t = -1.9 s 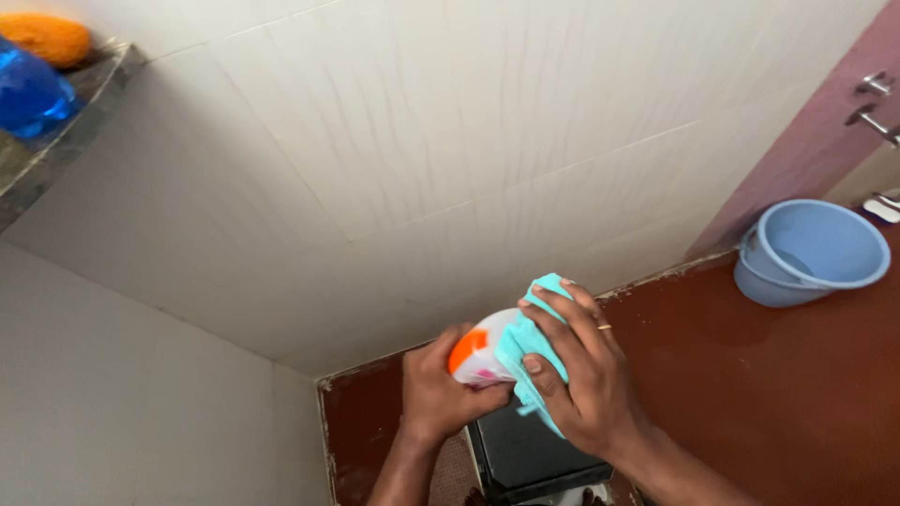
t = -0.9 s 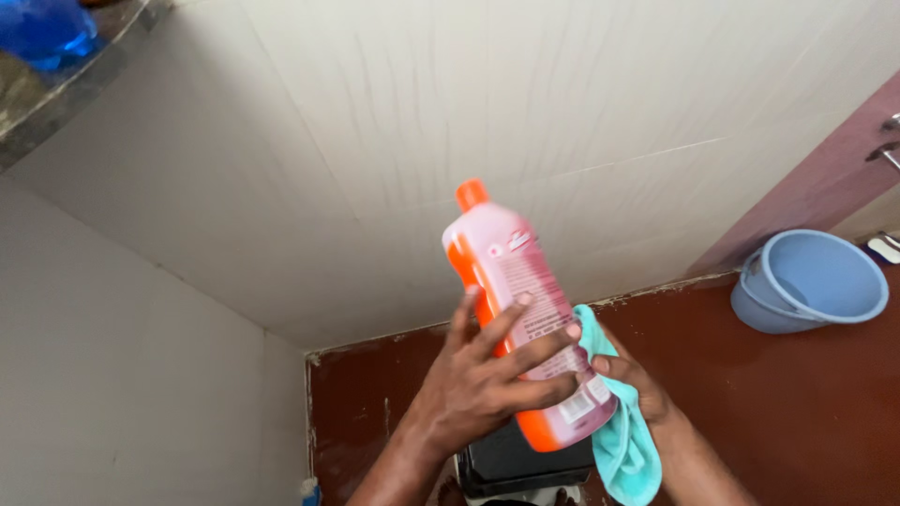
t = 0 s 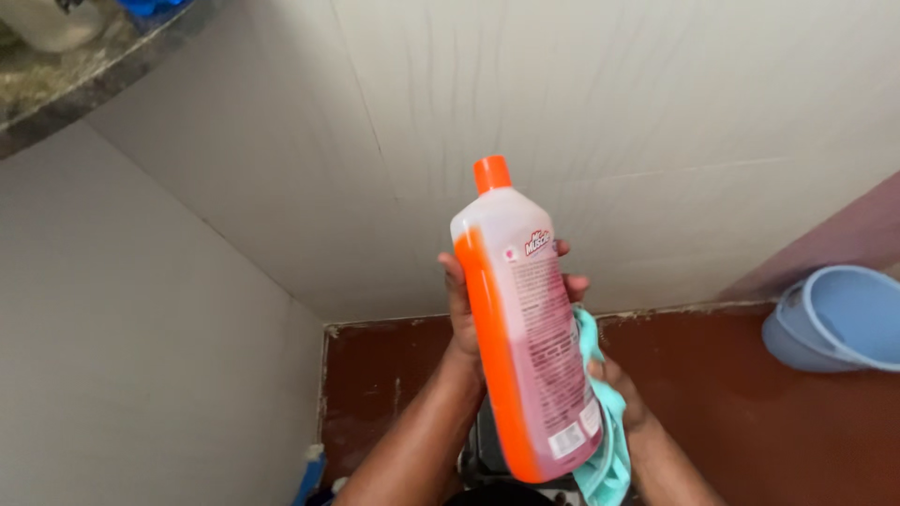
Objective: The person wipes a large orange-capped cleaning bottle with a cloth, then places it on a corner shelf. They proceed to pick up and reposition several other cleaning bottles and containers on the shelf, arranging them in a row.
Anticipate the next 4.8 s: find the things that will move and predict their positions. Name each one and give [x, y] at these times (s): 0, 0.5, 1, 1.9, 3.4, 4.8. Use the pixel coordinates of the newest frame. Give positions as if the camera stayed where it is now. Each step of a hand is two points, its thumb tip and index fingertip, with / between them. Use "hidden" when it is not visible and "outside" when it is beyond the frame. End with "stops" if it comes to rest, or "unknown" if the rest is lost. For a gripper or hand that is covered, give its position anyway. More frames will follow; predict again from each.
large orange-capped Mr Muscle bottle: [526, 330] [498, 292] [498, 300] [492, 296] [490, 315] [484, 320]
turquoise cloth: [602, 415] [542, 394] [519, 349] [514, 340] [514, 346] [480, 320]
left hand: [434, 263]/[534, 227] [474, 251]/[450, 226] [489, 253]/[444, 229] [482, 249]/[433, 233] [462, 262]/[444, 246] [451, 260]/[435, 243]
right hand: [589, 359]/[538, 313] [554, 412]/[569, 334] [522, 351]/[546, 291] [516, 342]/[539, 278] [515, 336]/[527, 279] [492, 315]/[493, 257]

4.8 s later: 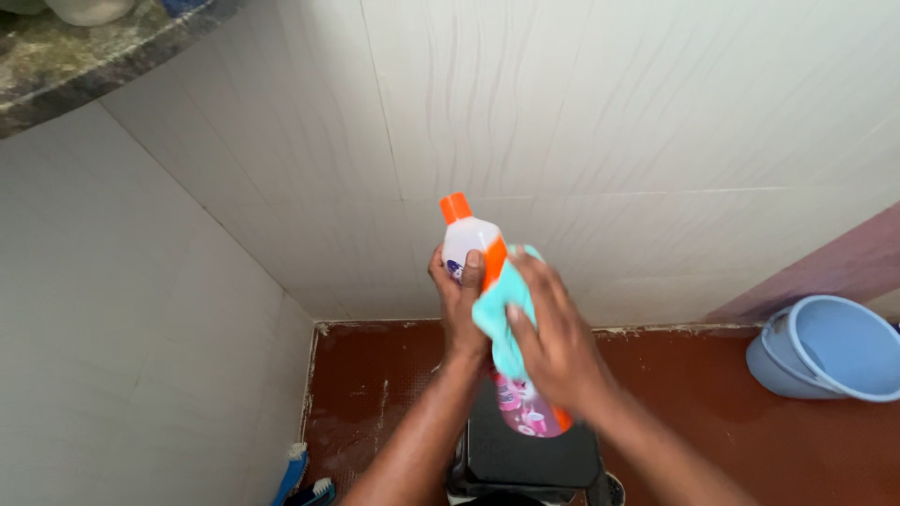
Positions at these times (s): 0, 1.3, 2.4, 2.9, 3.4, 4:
large orange-capped Mr Muscle bottle: [501, 316] [505, 336] [474, 314] [465, 307] [542, 424] [496, 452]
turquoise cloth: [503, 312] [538, 296] [483, 327] [502, 379] [553, 368] [565, 489]
left hand: [473, 256]/[454, 241] [516, 293]/[452, 244] [444, 302]/[501, 257] [421, 299]/[483, 249] [475, 393]/[512, 299] [435, 471]/[467, 338]
right hand: [515, 307]/[518, 253] [536, 262]/[538, 247] [471, 363]/[499, 279] [484, 447]/[478, 384] [567, 391]/[561, 317] outside/[556, 460]

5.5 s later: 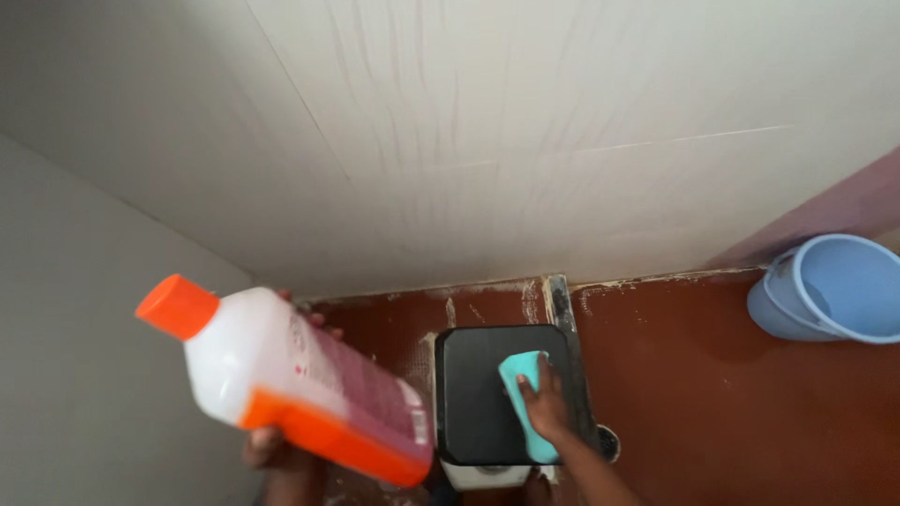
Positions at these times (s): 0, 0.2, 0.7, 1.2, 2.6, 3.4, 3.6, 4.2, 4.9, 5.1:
large orange-capped Mr Muscle bottle: [312, 391] [313, 362] [360, 354] hidden outside [463, 369] [465, 374] [442, 367] hidden hidden
turquoise cloth: [526, 396] [476, 384] [476, 384] [476, 384] [476, 384] [476, 384] [476, 384] [476, 384] hidden hidden
black-capped bottle of blue liquid: hidden hidden hidden hidden outside [515, 351] [519, 350] [500, 351] hidden hidden
left hand: [273, 411]/[274, 296] [304, 415]/[262, 312] [347, 329]/[259, 286] unknown
right hand: [523, 375]/[542, 356] [518, 375]/[535, 357] [430, 327]/[424, 311] unknown

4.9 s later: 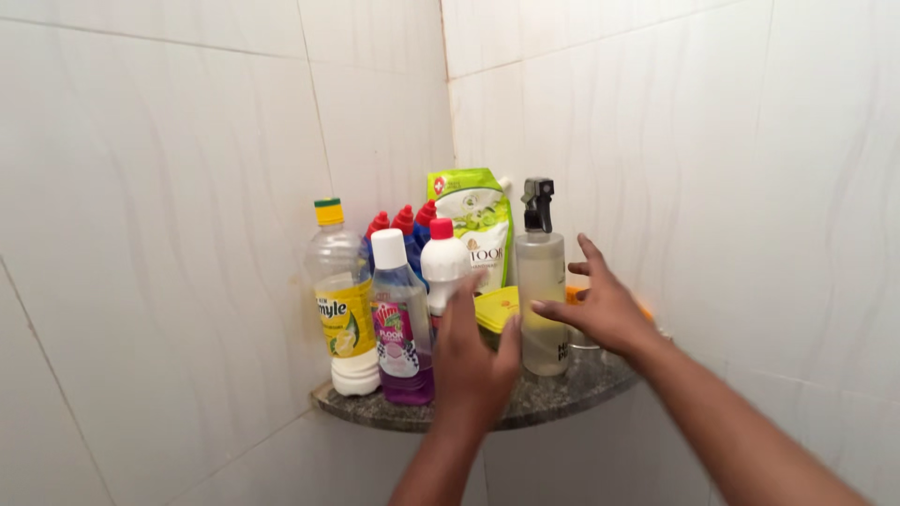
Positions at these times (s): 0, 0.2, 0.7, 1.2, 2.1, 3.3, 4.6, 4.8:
clear spray bottle with black trigger: [541, 288] [538, 286] [558, 279] [598, 280] [612, 276] [614, 267] stops
white bottle with red cap: [444, 274] [444, 270] [443, 260] [502, 267] [545, 281] [563, 281] [526, 285] [526, 285]
purple floor cleaner bottle with white cap: [399, 323] [399, 323] [399, 323] [399, 323] [399, 323] [399, 323] [496, 304] [509, 305]
left hand: [512, 318]/[478, 274] [492, 253]/[434, 198] [475, 249]/[420, 206] [518, 262]/[472, 196] [580, 327]/[509, 275] [585, 339]/[531, 290] [364, 319]/[353, 306] [329, 273]/[311, 253]
right hand: [535, 307]/[582, 238] [519, 307]/[576, 238] [541, 304]/[586, 239] [577, 305]/[625, 239] [592, 305]/[642, 245] [618, 306]/[664, 249] [486, 336]/[514, 263] [492, 337]/[525, 266]

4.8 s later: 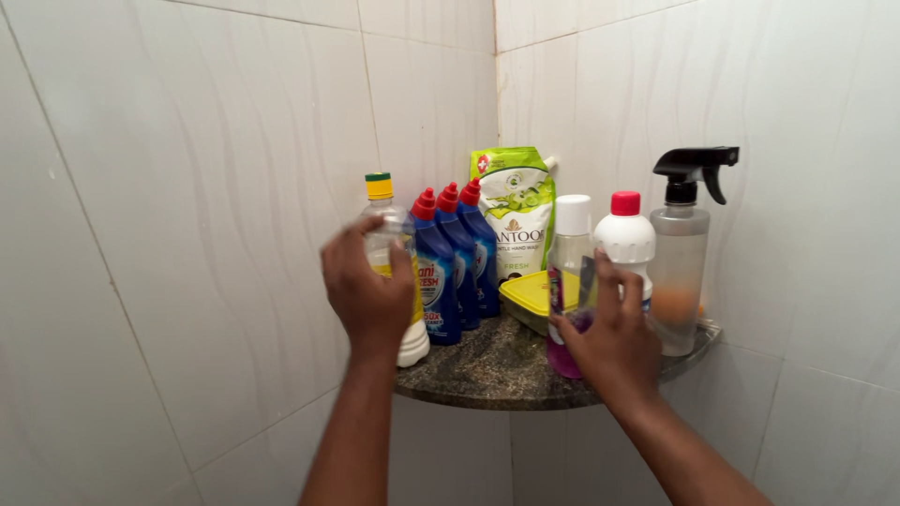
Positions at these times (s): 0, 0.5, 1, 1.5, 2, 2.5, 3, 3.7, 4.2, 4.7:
clear bottle with yellow label and cap: [390, 274] [390, 272] [357, 273] [386, 269] [382, 252] stops
blue Sani Fresh bottle with red nozzle: [435, 274] [435, 274] [426, 271] [449, 276] [511, 127] [514, 115] [487, 136] [472, 219] [481, 241] [481, 240]
left hand: [396, 247]/[380, 226] [426, 298]/[349, 266] [396, 307]/[332, 275] [422, 305]/[348, 262] [444, 192]/[412, 141] [460, 199]/[459, 193] [463, 189]/[462, 191] [449, 190]/[450, 185] [450, 194]/[449, 190] [445, 197]/[445, 194]
right hand: [553, 321]/[597, 250] [453, 299]/[472, 252] [427, 303]/[459, 276] [454, 308]/[485, 274] [506, 160]/[552, 122] [510, 132]/[547, 70] [482, 161]/[514, 108] [463, 232]/[489, 189] [468, 278]/[486, 223] [469, 304]/[506, 239]

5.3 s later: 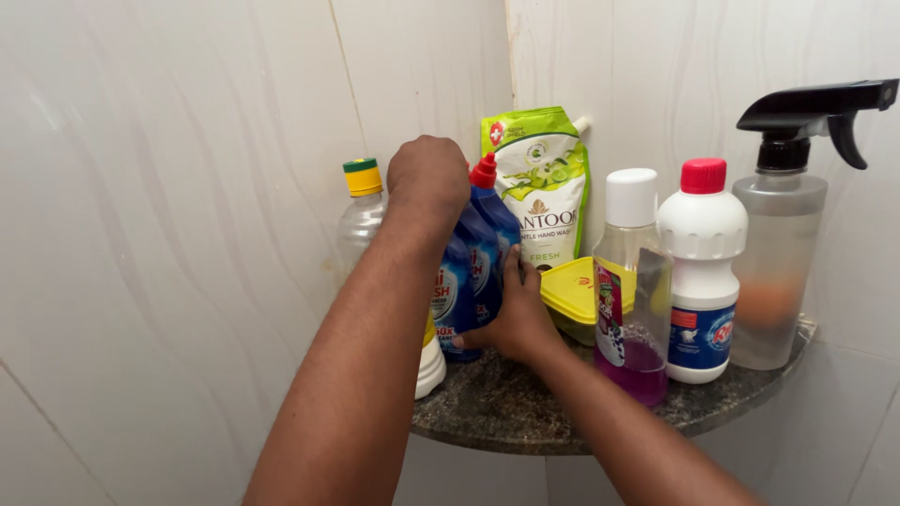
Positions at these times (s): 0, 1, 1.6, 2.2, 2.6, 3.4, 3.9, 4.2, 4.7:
purple floor cleaner bottle with white cap: [631, 292] [631, 292] [440, 341] [361, 354] [361, 354] [385, 351] [509, 355] [513, 349] [516, 346]
clear bottle with yellow label and cap: [371, 260] [376, 286] [268, 303] [248, 312] [280, 301] [278, 319] [349, 302] [379, 304] [391, 296]
blue Sani Fresh bottle with red nozzle: [451, 281] [375, 336] stops
blue Sani Fresh bottle with red nozzle: [480, 260] [448, 256] stops
left hand: [448, 180]/[449, 176] [420, 323]/[311, 278] [295, 355]/[151, 300] [272, 379]/[99, 316] [291, 367]/[142, 295] [292, 373]/[162, 308] [373, 345]/[269, 284] [405, 343]/[308, 282] [415, 383]/[334, 324]
right hand: [461, 346]/[524, 245] [592, 231]/[656, 133] [408, 282]/[423, 210] [331, 260]/[343, 178] [389, 352]/[414, 272] [379, 343]/[419, 256] [501, 352]/[535, 250] [524, 407]/[560, 292] [528, 445]/[563, 335]

